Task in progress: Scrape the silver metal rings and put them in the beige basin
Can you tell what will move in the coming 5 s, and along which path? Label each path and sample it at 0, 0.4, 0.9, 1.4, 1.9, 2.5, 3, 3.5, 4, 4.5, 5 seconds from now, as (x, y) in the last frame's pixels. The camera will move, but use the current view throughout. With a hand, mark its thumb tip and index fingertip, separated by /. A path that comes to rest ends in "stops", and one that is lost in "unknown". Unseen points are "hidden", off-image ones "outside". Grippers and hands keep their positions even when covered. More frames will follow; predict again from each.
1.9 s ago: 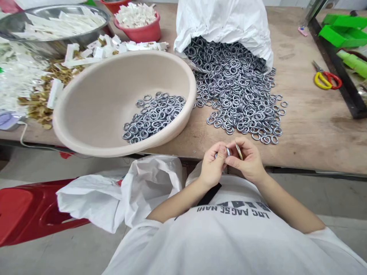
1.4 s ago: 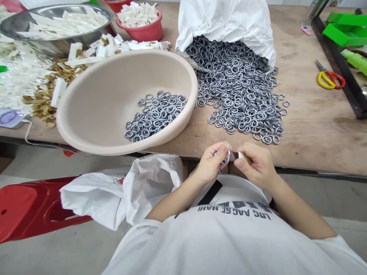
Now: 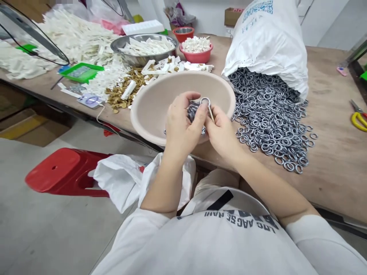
small scraper blade with cream handle: (211, 114) (270, 142) (272, 156) (277, 157) (275, 161) (272, 161) (270, 163) (258, 169) (268, 155) (263, 158) (267, 160)
silver metal ring: hidden hidden hidden (264, 158) (261, 165) (258, 165) (257, 167) (255, 163) (251, 164) (250, 167) (248, 170)
silver metal ring: hidden hidden hidden (241, 140) (241, 140) (241, 140) (241, 140) (241, 140) (241, 140) (235, 140) (260, 159)
left hand: (207, 108)/(201, 97) (241, 145)/(247, 138) (238, 139)/(245, 135) (263, 165)/(266, 160) (262, 169)/(260, 168) (261, 159)/(254, 168) (260, 159)/(255, 169) (258, 157)/(253, 167) (253, 160)/(252, 169) (235, 139)/(234, 139) (259, 156)/(257, 165)
right hand: (200, 110)/(192, 105) (260, 140)/(254, 137) (265, 156)/(264, 150) (269, 155)/(266, 157) (262, 162)/(263, 162) (263, 159)/(260, 157) (261, 162)/(259, 161) (254, 172)/(261, 179) (268, 157)/(268, 168) (261, 160)/(265, 169) (256, 163)/(254, 158)

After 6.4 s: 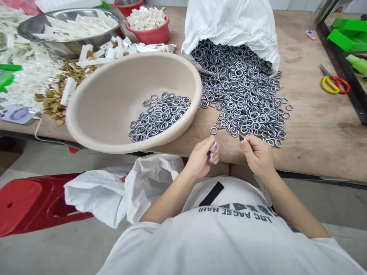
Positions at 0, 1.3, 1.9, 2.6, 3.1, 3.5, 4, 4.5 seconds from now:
small scraper blade with cream handle: (242, 139) (240, 151) (233, 158) (236, 132) (241, 144) (238, 145) (241, 145) (233, 151)
silver metal ring: (213, 131) (234, 149) (228, 150) (219, 148) hidden hidden hidden hidden
left hand: (215, 137)/(212, 151) (232, 146)/(232, 155) (228, 142)/(227, 155) (219, 141)/(220, 148) (230, 137)/(229, 143) (229, 139)/(229, 147) (231, 145)/(233, 149) (229, 142)/(226, 153)
right hand: (243, 142)/(246, 151) (228, 156)/(232, 148) (230, 161)/(239, 168) (234, 135)/(235, 129) (232, 145)/(231, 147) (229, 145)/(235, 142) (230, 146)/(228, 143) (232, 155)/(236, 159)

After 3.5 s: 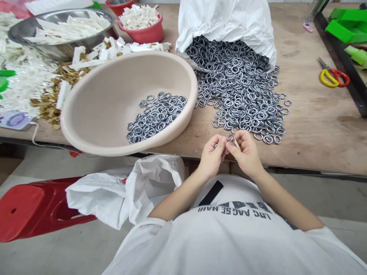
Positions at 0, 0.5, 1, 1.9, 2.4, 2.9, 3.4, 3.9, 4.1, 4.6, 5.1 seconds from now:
small scraper blade with cream handle: (236, 143) (239, 143) (231, 150) (245, 133) (235, 150) (229, 154) (245, 130) (244, 134) (242, 137) (235, 148) (238, 142)
silver metal ring: (230, 140) (229, 143) (227, 145) (216, 147) hidden hidden hidden hidden hidden hidden hidden
silver metal ring: (235, 130) (235, 130) (235, 130) (235, 132) (222, 145) (225, 148) (225, 152) hidden hidden hidden hidden
silver metal ring: hidden hidden hidden hidden hidden hidden hidden (232, 136) (230, 138) (228, 145) (231, 154)
left hand: (226, 137)/(227, 145) (228, 143)/(231, 147) (226, 141)/(224, 152) (220, 137)/(223, 139) (222, 138)/(224, 146) (226, 140)/(226, 151) (228, 146)/(225, 155) (227, 136)/(228, 139) (228, 135)/(229, 138) (227, 137)/(228, 146) (231, 148)/(231, 157)
right hand: (227, 144)/(233, 140) (227, 145)/(225, 142) (230, 154)/(234, 158) (236, 134)/(236, 135) (226, 151)/(229, 152) (225, 160)/(237, 163) (241, 131)/(245, 126) (236, 136)/(236, 137) (232, 140)/(234, 140) (235, 152)/(236, 153) (239, 143)/(247, 152)

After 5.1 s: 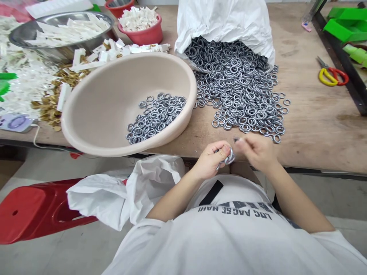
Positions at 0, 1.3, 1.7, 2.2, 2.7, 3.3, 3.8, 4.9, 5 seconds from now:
small scraper blade with cream handle: (237, 141) (230, 152) (237, 136) (238, 137) (243, 142) (230, 153) (229, 153) (245, 134) (243, 140)
left hand: (231, 147)/(230, 157) (226, 140)/(226, 149) (224, 144)/(222, 154) (218, 138)/(217, 144) (230, 143)/(229, 152) (226, 140)/(226, 149) (226, 142)/(225, 150) (224, 136)/(226, 135) (227, 137)/(229, 137)
right hand: (238, 142)/(246, 151) (225, 156)/(240, 162) (233, 140)/(237, 143) (230, 141)/(231, 139) (230, 148)/(233, 144) (225, 159)/(236, 161) (225, 158)/(237, 163) (233, 137)/(235, 136) (230, 143)/(233, 141)

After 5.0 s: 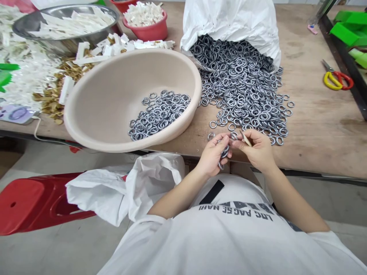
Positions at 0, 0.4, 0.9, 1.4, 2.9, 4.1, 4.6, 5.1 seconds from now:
small scraper blade with cream handle: (247, 140) (244, 139) (243, 145) (235, 154) (235, 138) (219, 134) (197, 113) (252, 134)
silver metal ring: (234, 136) (232, 140) (231, 144) (232, 148) hidden hidden hidden hidden
silver metal ring: (211, 137) (211, 137) (211, 137) (211, 137) (207, 134) (194, 151) hidden hidden
left hand: (231, 136)/(233, 136) (231, 135)/(228, 140) (232, 139)/(233, 145) (233, 144)/(231, 153) (207, 136)/(205, 135) (193, 155)/(197, 144) (163, 125)/(163, 108) (236, 141)/(235, 136)
right hand: (233, 142)/(236, 140) (233, 138)/(235, 145) (230, 151)/(230, 139) (233, 158)/(240, 161) (234, 140)/(239, 148) (206, 132)/(210, 129) (188, 117)/(188, 111) (246, 134)/(240, 130)

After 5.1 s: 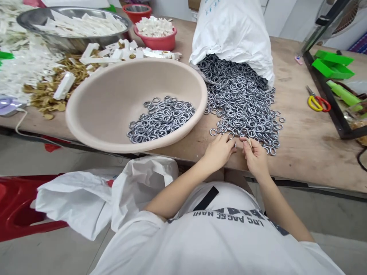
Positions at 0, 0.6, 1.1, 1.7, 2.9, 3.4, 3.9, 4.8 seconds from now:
small scraper blade with cream handle: (250, 144) (239, 151) (242, 148) (230, 157) (255, 148) (253, 149) (245, 149) (226, 157)
silver metal ring: (236, 144) (234, 150) (232, 155) (228, 149) (228, 156) hidden hidden hidden
silver metal ring: hidden (255, 149) (255, 149) (255, 149) hidden (239, 150) (231, 156) (224, 151)
left hand: (235, 149)/(234, 145) (234, 141)/(232, 150) (233, 142)/(231, 159) (226, 138)/(225, 156) (231, 146)/(231, 162) (239, 149)/(239, 151) (233, 145)/(229, 160) (226, 142)/(222, 156)
right hand: (245, 143)/(239, 139) (232, 153)/(235, 153) (235, 148)/(235, 149) (227, 160)/(235, 165) (247, 149)/(252, 147) (245, 147)/(244, 153) (240, 152)/(239, 154) (225, 161)/(228, 167)

